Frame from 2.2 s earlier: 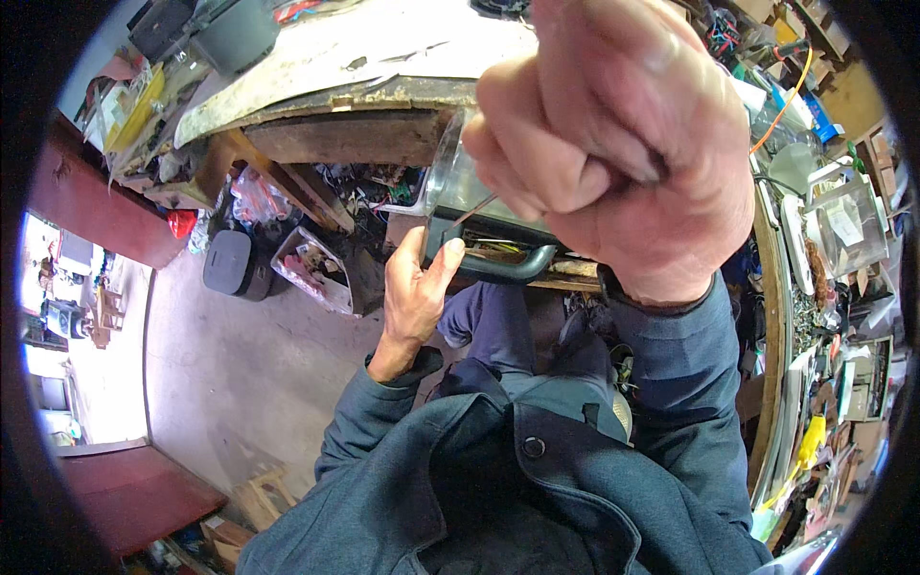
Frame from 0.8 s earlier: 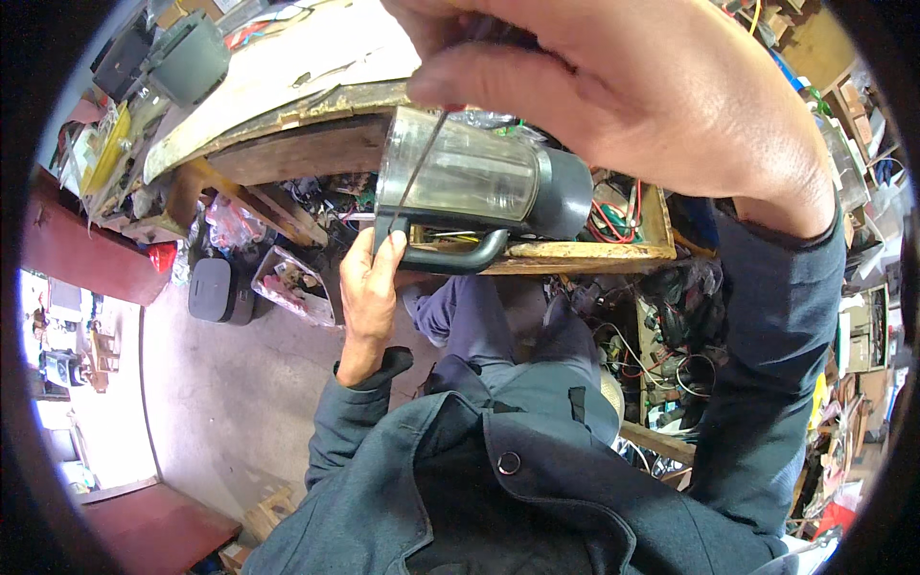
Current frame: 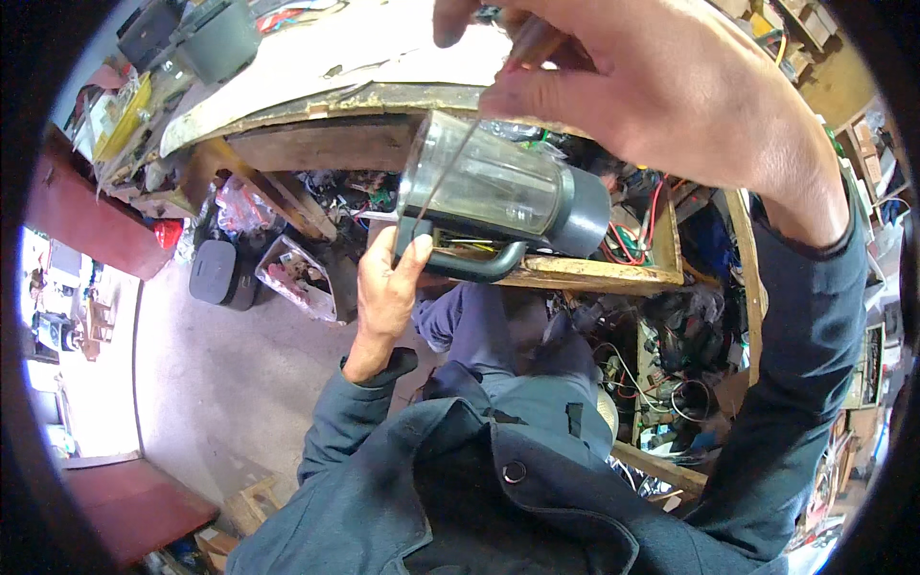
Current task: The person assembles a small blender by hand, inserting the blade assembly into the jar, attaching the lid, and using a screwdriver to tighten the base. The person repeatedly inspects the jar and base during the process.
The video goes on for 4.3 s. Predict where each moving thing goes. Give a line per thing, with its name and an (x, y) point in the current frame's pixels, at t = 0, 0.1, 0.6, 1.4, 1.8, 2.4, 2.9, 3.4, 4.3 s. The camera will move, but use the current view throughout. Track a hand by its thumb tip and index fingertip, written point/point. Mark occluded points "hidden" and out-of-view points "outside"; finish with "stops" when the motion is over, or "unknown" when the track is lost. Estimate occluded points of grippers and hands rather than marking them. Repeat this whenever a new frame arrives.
long screwdriver with red and amber handle: (484, 112) (492, 113) (468, 108) (515, 114) (567, 84) (704, 243) (706, 340) (733, 291) (665, 248)
left hand: (423, 234)/(432, 235) (424, 237)/(430, 235) (415, 242)/(394, 208) (412, 237)/(412, 219) (413, 235)/(412, 224) (361, 190)/(363, 179) (482, 68)/(488, 60) (345, 141)/(346, 136) (469, 273)/(477, 255)
right hand: (508, 90)/(493, 64) (480, 61)/(474, 30) (482, 75)/(460, 35) (512, 92)/(509, 48) (600, 62)/(583, 41) (757, 249)/(762, 238) (749, 340)/(772, 321) (790, 302)/(809, 265) (706, 244)/(733, 207)

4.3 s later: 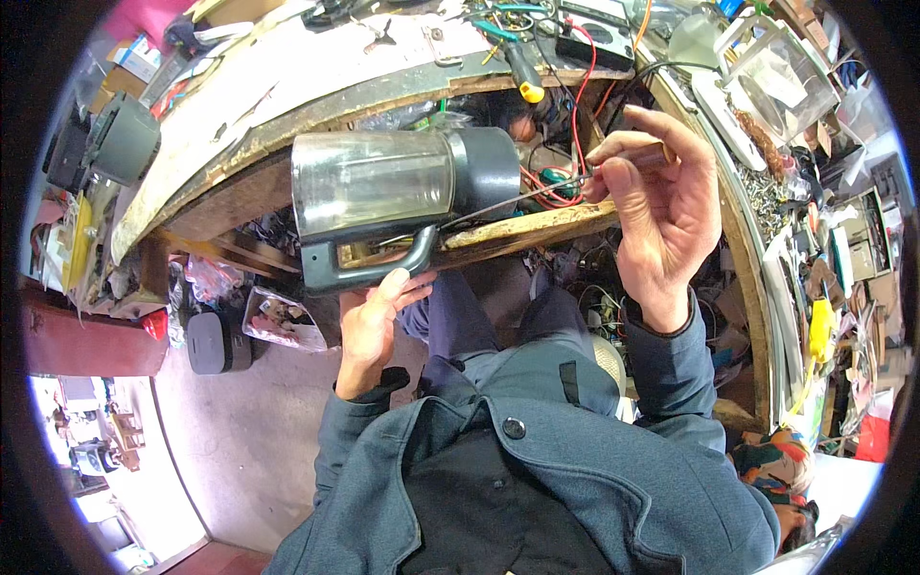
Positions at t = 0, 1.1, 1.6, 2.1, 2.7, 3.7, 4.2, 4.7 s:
long screwdriver with red and amber handle: (561, 185) (547, 169) (515, 167) (504, 167) (534, 130) (529, 133) (519, 164) (500, 178)
right hand: (611, 163)/(633, 107) (563, 132)/(583, 116) (641, 57)/(606, 121) (640, 39)/(611, 130) (559, 99)/(566, 86) (542, 70)/(526, 69) (560, 140)/(569, 129) (591, 158)/(546, 152)

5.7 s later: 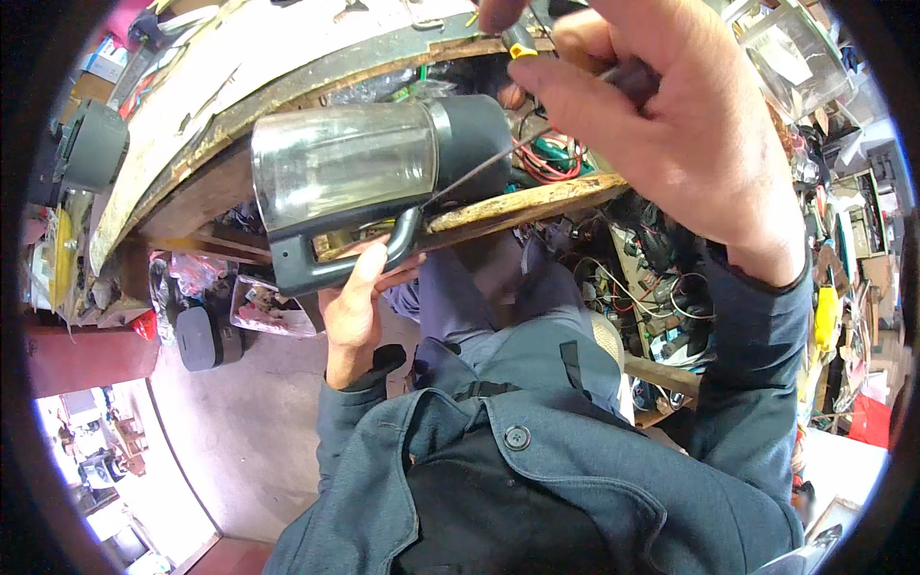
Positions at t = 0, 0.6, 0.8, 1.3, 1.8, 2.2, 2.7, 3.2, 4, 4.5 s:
long screwdriver with red and amber handle: (529, 141) (531, 121) (519, 121) (531, 130) (533, 126) (555, 136) (622, 95) (646, 131) hidden hidden
left hand: (372, 252)/(386, 235) (373, 247)/(385, 227) (376, 250)/(383, 228) (432, 256)/(421, 247) (426, 210)/(415, 213) (425, 214)/(415, 214) (432, 218)/(424, 216) (288, 57)/(290, 46) (214, 209)/(226, 207) (360, 276)/(341, 231)
right hand: (540, 51)/(517, 9) (556, 53)/(540, 24) (564, 65)/(553, 40) (556, 96)/(551, 46) (569, 94)/(545, 55) (601, 110)/(575, 74) (684, 77)/(665, 49) (689, 139)/(683, 132) (557, 149)/(553, 127) (388, 264)/(380, 243)

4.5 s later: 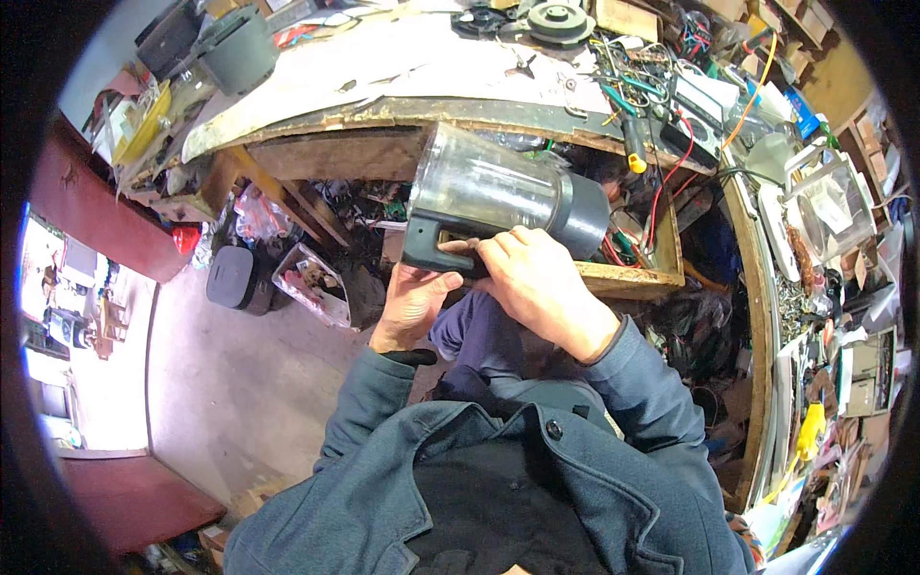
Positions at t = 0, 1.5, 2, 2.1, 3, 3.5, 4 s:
left hand: (459, 278)/(458, 238) (524, 222)/(527, 216) (510, 209)/(515, 200) (510, 211)/(516, 203) (498, 252)/(494, 231) (486, 222)/(460, 184) (484, 211)/(452, 164)
right hand: (487, 279)/(490, 260) (539, 235)/(536, 211) (539, 223)/(537, 204) (539, 223)/(534, 208) (509, 219)/(487, 136) (516, 207)/(487, 133) (487, 201)/(448, 181)

